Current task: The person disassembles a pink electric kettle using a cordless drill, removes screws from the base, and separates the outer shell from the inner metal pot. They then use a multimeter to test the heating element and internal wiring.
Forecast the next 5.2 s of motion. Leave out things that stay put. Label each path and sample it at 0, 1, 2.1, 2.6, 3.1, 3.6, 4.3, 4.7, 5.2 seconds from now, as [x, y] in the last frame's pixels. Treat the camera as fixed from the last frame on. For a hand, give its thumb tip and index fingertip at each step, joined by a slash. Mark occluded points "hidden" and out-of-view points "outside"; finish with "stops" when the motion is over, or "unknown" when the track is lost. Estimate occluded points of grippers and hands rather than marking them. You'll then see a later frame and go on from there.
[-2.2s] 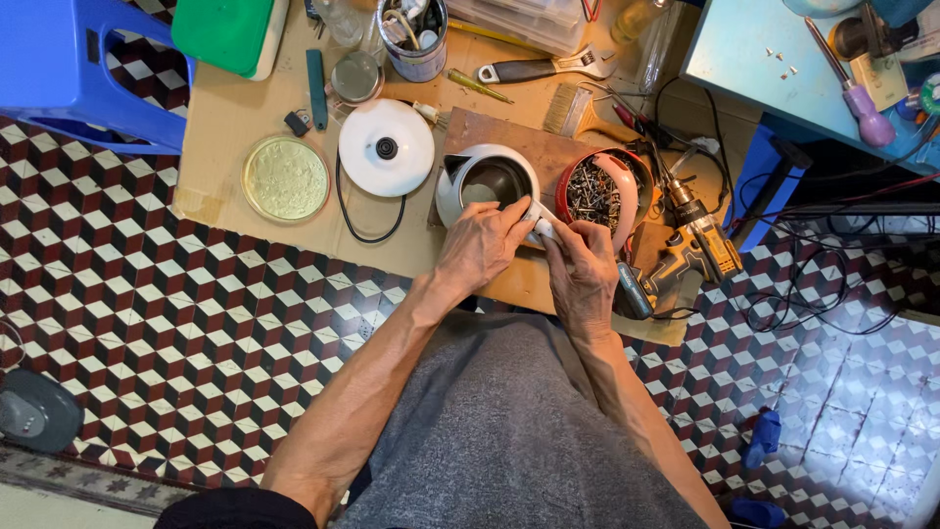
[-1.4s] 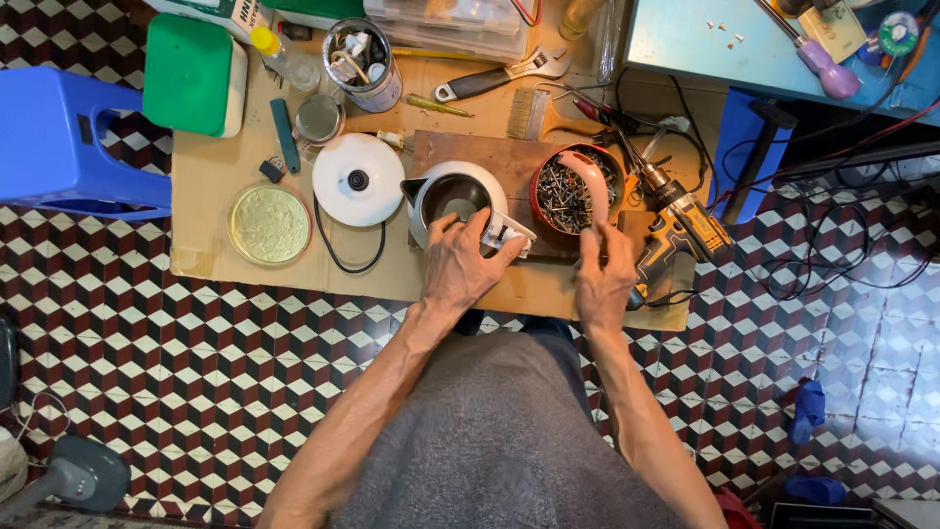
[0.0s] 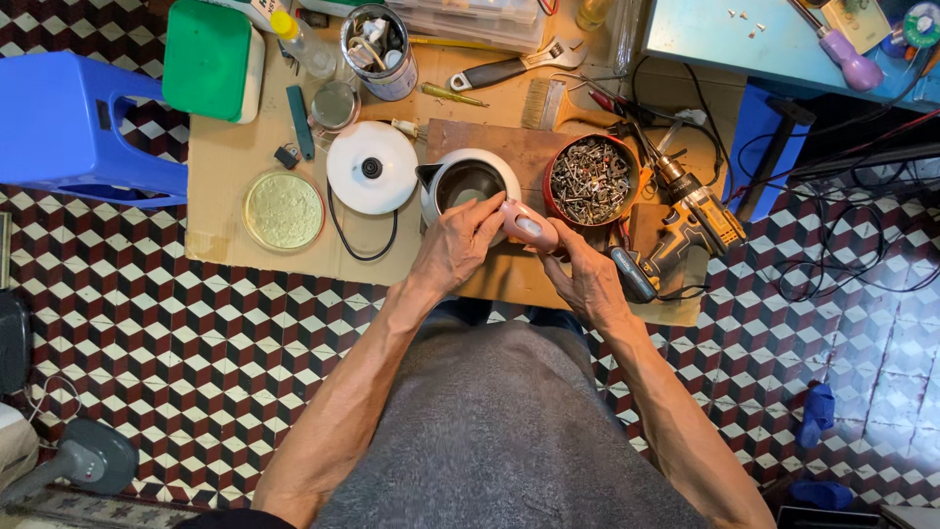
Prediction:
white and pink electric kettle: [472, 193] [471, 189] [465, 191] [468, 191] [450, 185] [425, 183] [465, 201] [461, 196] [473, 180]
pink kettle handle cover: [530, 226] [527, 218] [519, 219] [526, 224] [492, 209] [417, 158] [459, 192] [460, 179] [468, 159]
left hand: [498, 219]/[498, 195] [508, 224]/[498, 202] [498, 215]/[493, 193] [507, 214]/[504, 198] [473, 258]/[469, 234] [460, 225]/[466, 226] [469, 196]/[466, 205] [472, 183]/[468, 193] [490, 166]/[485, 176]
right hand: [544, 256]/[553, 218] [529, 243]/[539, 197] [526, 244]/[538, 202] [532, 247]/[538, 206] [505, 244]/[508, 217] [420, 201]/[442, 182] [741, 52]/[740, 44] [708, 39]/[715, 29] [642, 114]/[641, 121]

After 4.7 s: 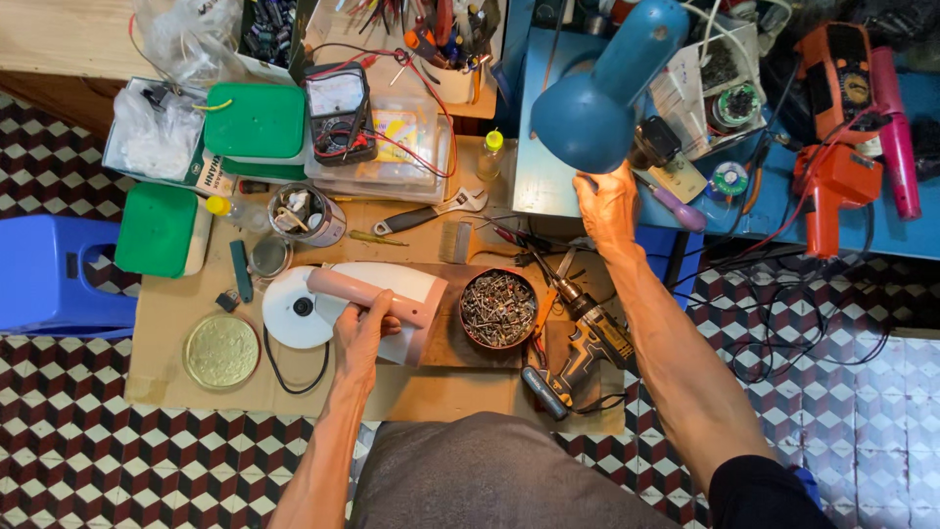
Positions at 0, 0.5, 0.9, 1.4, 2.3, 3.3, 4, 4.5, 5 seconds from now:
white and pink electric kettle: [379, 309] [390, 294] [392, 287] [389, 276] [388, 279] [377, 278] [379, 305] [385, 313] [390, 319]
pink kettle handle cover: [369, 297] [381, 281] [382, 283] [380, 276] [380, 278] [384, 281] [394, 304] [405, 307] [412, 309]
yellow and black cordless drill: [590, 338] [590, 338] [590, 338] [590, 338] [590, 338] [590, 338] [590, 338] [600, 336] [593, 395]
left hand: [386, 298]/[388, 305] [402, 283]/[403, 289] [401, 289]/[405, 294] [404, 282]/[410, 290] [401, 283]/[410, 294] [391, 307]/[394, 272] [396, 319]/[400, 292] [415, 318]/[405, 297] [426, 321]/[412, 290]
right hand: [577, 182]/[581, 175] [524, 241]/[526, 246] [444, 300]/[441, 302] [436, 296]/[439, 300] [432, 301]/[436, 303] [440, 309]/[446, 318] [611, 357]/[622, 361] [572, 347]/[582, 347] [569, 403]/[583, 379]

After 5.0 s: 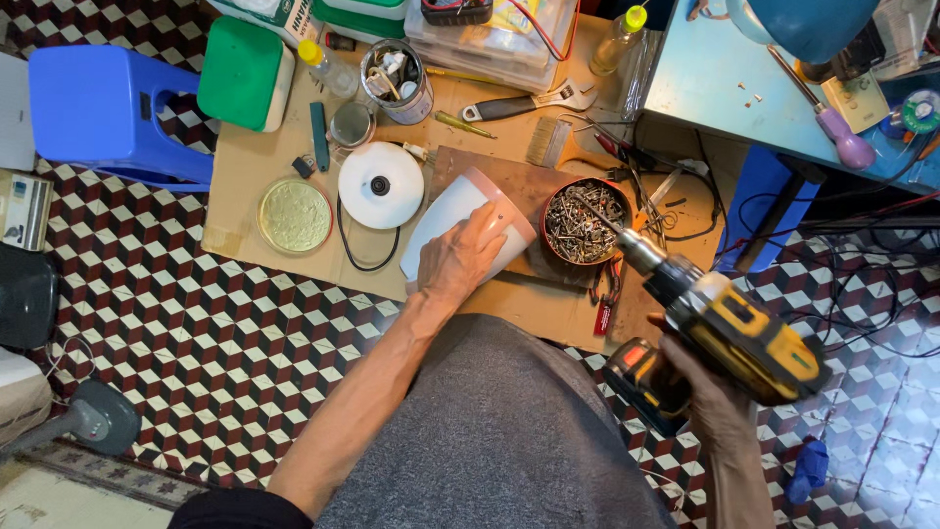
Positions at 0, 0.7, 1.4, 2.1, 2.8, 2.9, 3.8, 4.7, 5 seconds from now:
white and pink electric kettle: [467, 232] [450, 230] [453, 232] [456, 233] [453, 230] [453, 230] [456, 227] [425, 219] [469, 205]
pink kettle handle cover: [492, 225] hidden hidden hidden hidden hidden hidden [454, 221] [512, 206]
yellow and black cordless drill: [720, 341] [605, 305] [595, 302] [577, 287] [559, 290] [554, 290] [549, 309] [678, 236] [674, 237]
left hand: [506, 239]/[494, 203] [502, 236]/[485, 203] [503, 241]/[485, 203] [505, 244]/[486, 203] [504, 242]/[486, 204] [503, 242]/[485, 204] [506, 252]/[494, 211] [510, 233]/[509, 227] [563, 222]/[565, 211]
right hand: [664, 344]/[679, 321] [575, 327]/[583, 300] [573, 332]/[572, 310] [565, 323]/[568, 303] [562, 342]/[565, 282] [559, 329]/[563, 273] [560, 341]/[559, 265] [667, 231]/[663, 229] [659, 232]/[652, 235]

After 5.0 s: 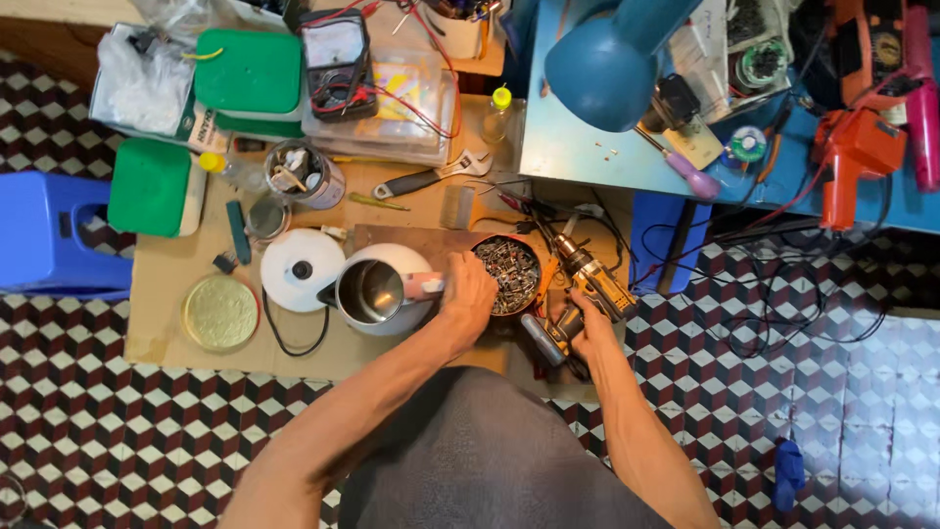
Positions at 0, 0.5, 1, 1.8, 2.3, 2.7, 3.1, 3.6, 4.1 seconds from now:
white and pink electric kettle: [385, 289] [362, 288] [347, 297] [350, 291] [356, 288] stops
pink kettle handle cover: [426, 285] [414, 286] [399, 295] [403, 303] [414, 303] [412, 297] [412, 296] [415, 295] [419, 294]
round white kettle power base: [303, 270] [303, 270] [303, 270] [303, 270] [289, 272] [279, 270] [277, 272] [271, 273] [262, 293]
left hand: [476, 294]/[476, 283] [355, 312]/[338, 297] [345, 312]/[321, 281] [310, 313]/[298, 313] [312, 304]/[317, 304] [294, 302]/[294, 295] [284, 297]/[273, 293] [268, 302]/[263, 291] [285, 285]/[287, 270]
right hand: [572, 289]/[568, 292] [490, 285]/[493, 276] [414, 311]/[417, 276] [414, 321]/[418, 287] [421, 322]/[424, 286] [420, 319]/[421, 287] [413, 318]/[418, 286] [418, 317]/[422, 285] [419, 313]/[423, 281]

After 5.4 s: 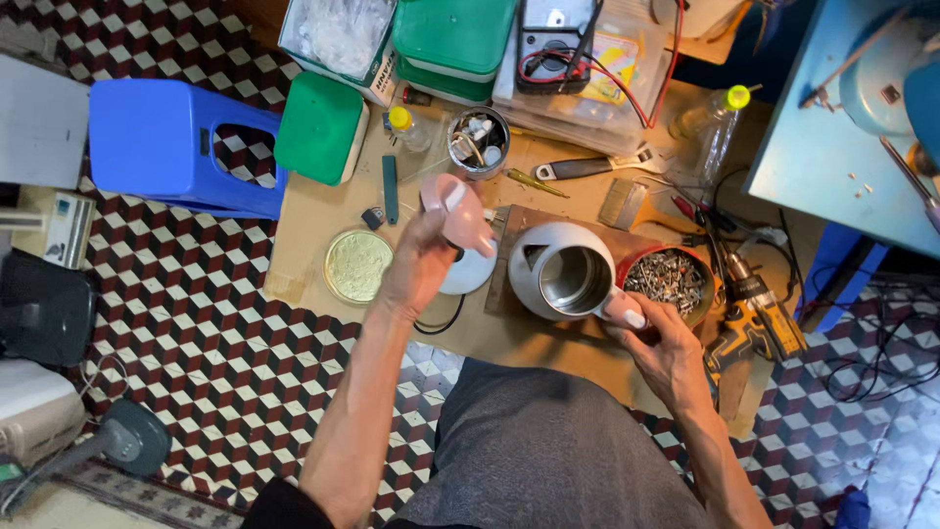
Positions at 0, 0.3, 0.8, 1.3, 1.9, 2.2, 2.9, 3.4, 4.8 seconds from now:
white and pink electric kettle: [562, 272] [563, 276] [547, 301] stops
pink kettle handle cover: [624, 310] [601, 317] [610, 345] stops
pink kettle lid with metal underside: [457, 212] [547, 311] [550, 360] [550, 349] [568, 193] [693, 203] [763, 151] [739, 155] [757, 156]
red round tin of screws: [667, 287] [667, 287] [667, 287] [667, 287] [667, 287] [667, 287] [667, 287] [667, 287] [647, 311]
left hand: [436, 212]/[464, 188] [552, 364]/[564, 262] [563, 433]/[577, 333] [540, 424]/[589, 335] [586, 240]/[575, 160] [703, 252]/[725, 167] [835, 234]/[837, 220] [869, 190]/[888, 179] [505, 360]/[495, 322]
right hand: [617, 334]/[628, 296] [612, 350]/[646, 313] [629, 408]/[611, 377] [593, 395]/[595, 363] [598, 440]/[604, 414] [611, 431]/[612, 411] [846, 313]/[846, 303] [880, 193]/[900, 191] [693, 326]/[687, 317]

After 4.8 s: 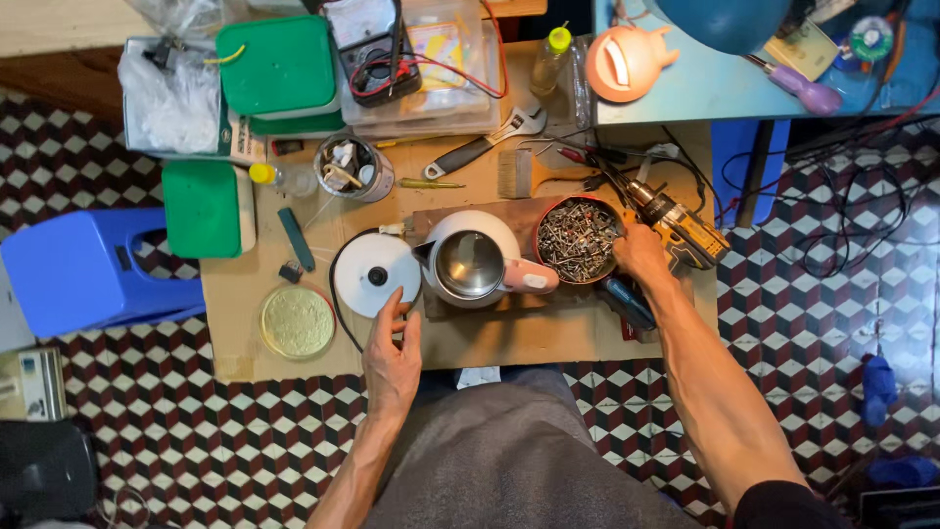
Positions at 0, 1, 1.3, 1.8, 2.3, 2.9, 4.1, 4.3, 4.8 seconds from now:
white and pink electric kettle: [473, 260] [473, 260] [473, 260] [473, 260] [473, 260] [457, 269] [463, 250] [466, 226] [482, 214]
pink kettle handle cover: [530, 278] [530, 278] [530, 278] [530, 278] [530, 278] [519, 289] [480, 190] [457, 163] [442, 158]
red round tin of screws: [579, 241] [425, 341] [286, 343] [268, 312] stops
round gold tin lid: [297, 322] [282, 319] [166, 358] [259, 328] [265, 319] stops
left hand: [419, 319]/[402, 289] [260, 336]/[259, 341] [138, 387]/[136, 390] [209, 342]/[200, 340] [361, 303]/[360, 272] [384, 276]/[388, 252] [410, 253]/[401, 245] [421, 243]/[418, 252] [439, 257]/[436, 258]
right hand: [622, 241]/[618, 234] [464, 354]/[469, 343] [308, 331]/[315, 325] [314, 347]/[325, 335] [488, 349]/[516, 329] [514, 278]/[513, 281] [470, 252]/[508, 206] [470, 217]/[488, 186] [474, 189]/[506, 168]

